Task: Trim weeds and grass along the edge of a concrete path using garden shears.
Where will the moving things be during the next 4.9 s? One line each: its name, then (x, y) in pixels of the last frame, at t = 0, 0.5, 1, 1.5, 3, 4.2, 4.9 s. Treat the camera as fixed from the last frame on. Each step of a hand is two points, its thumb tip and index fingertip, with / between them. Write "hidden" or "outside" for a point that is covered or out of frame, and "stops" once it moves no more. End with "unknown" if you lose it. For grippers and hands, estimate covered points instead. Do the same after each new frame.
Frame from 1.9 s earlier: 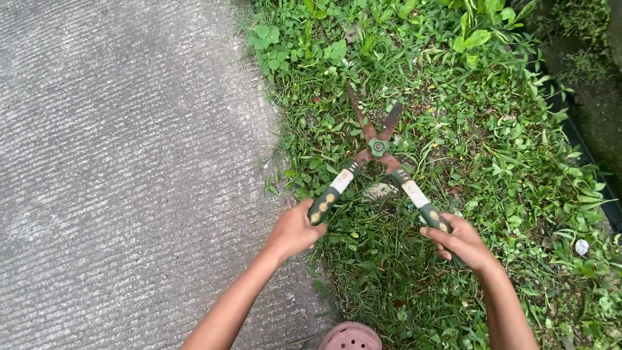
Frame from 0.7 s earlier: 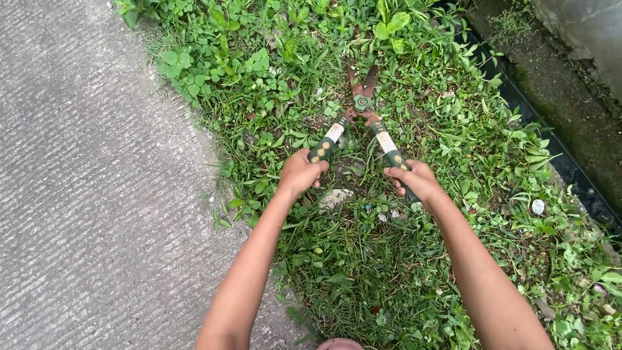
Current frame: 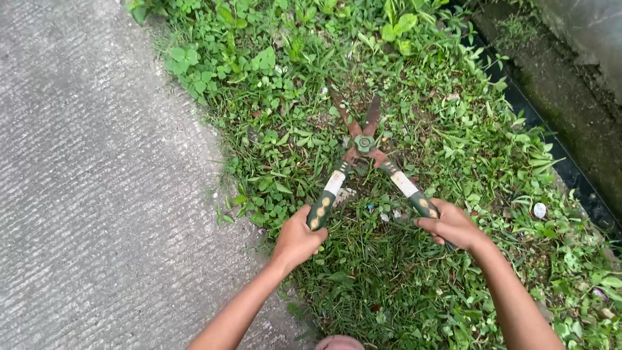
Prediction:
rusty garden shears with green handles: (364, 144) (329, 119) (319, 116) (321, 118) (327, 125) (315, 103) (322, 112)
left hand: (322, 236)/(321, 219) (303, 203)/(295, 196) (319, 204)/(309, 197) (326, 206)/(315, 196) (292, 210)/(287, 197) (309, 185)/(299, 178) (310, 204)/(302, 194)
right hand: (417, 224)/(422, 218) (369, 192)/(378, 189) (346, 191)/(353, 188) (346, 196)/(352, 194) (375, 199)/(381, 194) (344, 181)/(348, 176) (355, 192)/(360, 183)

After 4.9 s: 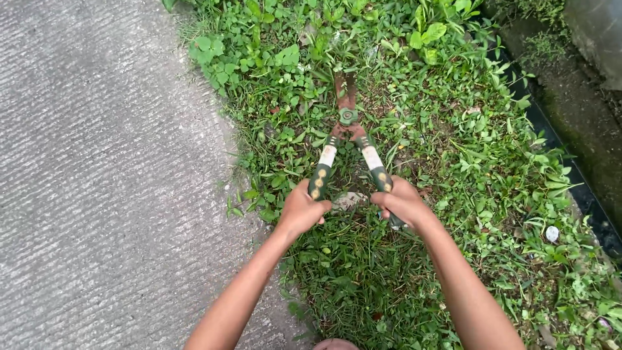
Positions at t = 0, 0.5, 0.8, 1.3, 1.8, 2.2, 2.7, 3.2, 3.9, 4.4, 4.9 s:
rusty garden shears with green handles: (348, 117) (348, 131) (339, 112) (341, 100) (345, 102) (389, 123) (415, 147) (413, 120) (425, 124) (464, 126) (417, 133)
left hand: (327, 208)/(320, 196) (305, 214)/(299, 205) (300, 190)/(292, 183) (334, 177)/(322, 169) (337, 183)/(328, 175) (358, 203)/(351, 190) (350, 207)/(347, 196) (361, 179)/(356, 172) (388, 193)/(381, 185) (414, 218)/(403, 195) (396, 247)/(386, 231)
right hand: (373, 200)/(379, 191) (401, 209)/(404, 201) (377, 189)/(383, 183) (352, 181)/(355, 178) (364, 182)/(369, 177) (387, 210)/(398, 203) (431, 238)/(438, 231) (414, 201)/(422, 197) (425, 207)/(430, 199) (405, 215)/(415, 214) (418, 237)/(425, 228)

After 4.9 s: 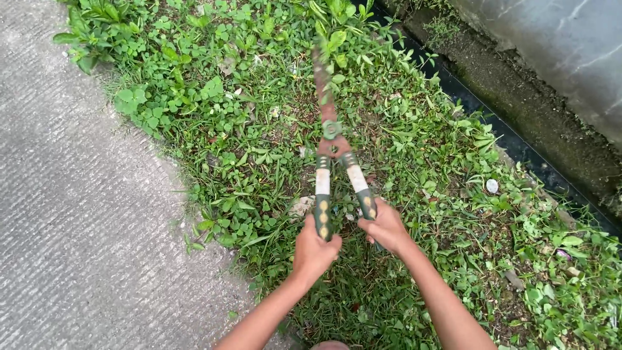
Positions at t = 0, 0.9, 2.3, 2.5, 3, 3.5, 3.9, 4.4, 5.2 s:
rusty garden shears with green handles: (331, 129) (309, 121) (335, 140) (353, 135) (345, 119) (349, 95) (354, 96) (356, 100) (327, 89)
left hand: (338, 238)/(327, 225) (289, 195)/(282, 188) (321, 218)/(309, 208) (324, 215)/(312, 201) (306, 180)/(299, 175) (317, 147)/(309, 144) (335, 155)/(328, 151) (341, 161)/(336, 154) (302, 145)/(296, 143)
right hand: (362, 223)/(366, 213) (335, 192)/(342, 186) (342, 219)/(349, 214) (357, 222)/(364, 213) (364, 195)/(372, 189) (365, 162)/(369, 158) (360, 163)/(364, 160) (366, 166)/(371, 163) (355, 155)/(362, 152)

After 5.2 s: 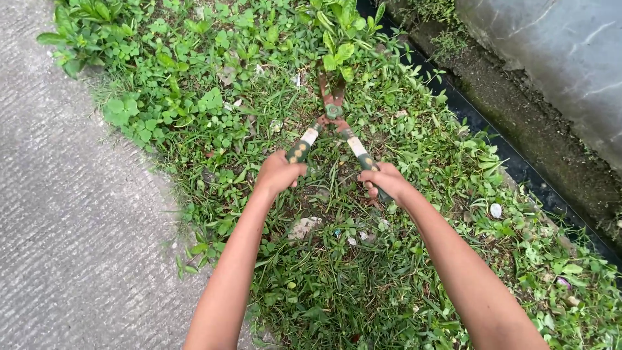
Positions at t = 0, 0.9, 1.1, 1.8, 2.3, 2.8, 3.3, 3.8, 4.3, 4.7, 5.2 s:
rusty garden shears with green handles: (332, 111) (331, 100) (332, 91) (337, 94) (351, 97) (390, 153) (414, 220) (411, 204) (425, 221) (442, 216) (454, 236)
left hand: (304, 171)/(297, 168) (312, 158)/(307, 158) (308, 147)/(301, 145) (282, 146)/(278, 144) (338, 165)/(333, 156) (371, 247)/(358, 227) (349, 278)/(344, 267) (374, 281)/(365, 267) (369, 286)/(364, 269) (404, 294)/(396, 259) (387, 285)/(387, 266)
right hand: (360, 180)/(367, 178) (355, 158)/(356, 155) (358, 148)/(361, 148) (389, 147)/(393, 150) (359, 167)/(365, 164) (390, 241)/(398, 236) (437, 311)/(443, 304) (398, 287)/(405, 280) (437, 312)/(444, 305) (413, 293)/(421, 291) (459, 327)/(465, 321)

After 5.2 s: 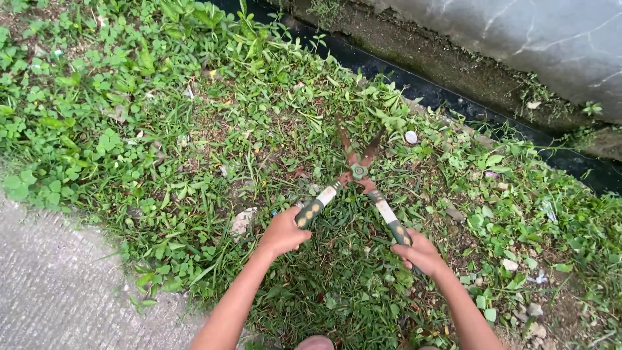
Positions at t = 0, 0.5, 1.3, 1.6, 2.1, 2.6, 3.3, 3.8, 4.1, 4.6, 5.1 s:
rusty garden shears with green handles: (359, 171) (369, 160) (366, 146) (365, 150) (362, 138) (359, 146) (328, 153) (286, 154) (284, 144) (288, 149) (283, 154)
left hand: (308, 235)/(306, 219) (320, 209)/(314, 202) (351, 214)/(340, 201) (340, 219)/(333, 206) (337, 189)/(333, 185) (326, 201)/(325, 191) (284, 233)/(279, 220) (246, 226)/(240, 221) (279, 218)/(270, 212) (273, 234)/(267, 219) (279, 250)/(267, 239)
right hand: (393, 249)/(398, 242) (391, 232)/(397, 227) (367, 218)/(374, 216) (382, 223)/(387, 216) (373, 203)/(380, 199) (383, 210)/(386, 202) (377, 229)/(381, 218) (334, 219)/(340, 212) (303, 215)/(306, 209) (327, 221)/(331, 209) (330, 231)/(332, 218)

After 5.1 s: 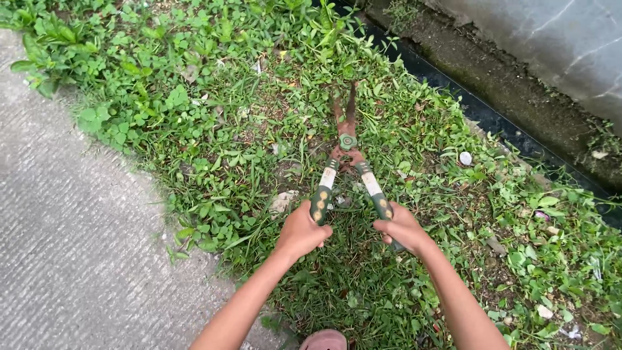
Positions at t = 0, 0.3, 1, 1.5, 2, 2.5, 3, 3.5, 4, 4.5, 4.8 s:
rusty garden shears with green handles: (347, 142) (329, 156) (328, 155) (315, 160) (301, 171) (300, 183) (295, 185) (283, 181) (299, 210) (276, 212) (258, 204)
left hand: (329, 231)/(317, 219) (286, 233)/(281, 215) (289, 236)/(284, 219) (317, 259)/(309, 243) (308, 264)/(303, 258) (295, 279)/(292, 265) (271, 270)/(267, 264) (298, 267)/(292, 263) (275, 310)/(273, 289) (257, 307)/(253, 293) (281, 293)/(274, 286)
right hand: (375, 226)/(378, 215) (372, 234)/(377, 225) (367, 235)/(366, 223) (347, 245)/(353, 234) (332, 254)/(341, 251) (320, 244)/(326, 252) (336, 225)/(344, 238) (308, 228)/(315, 244) (346, 250)/(357, 260) (323, 246)/(337, 255) (291, 252)/(302, 264)

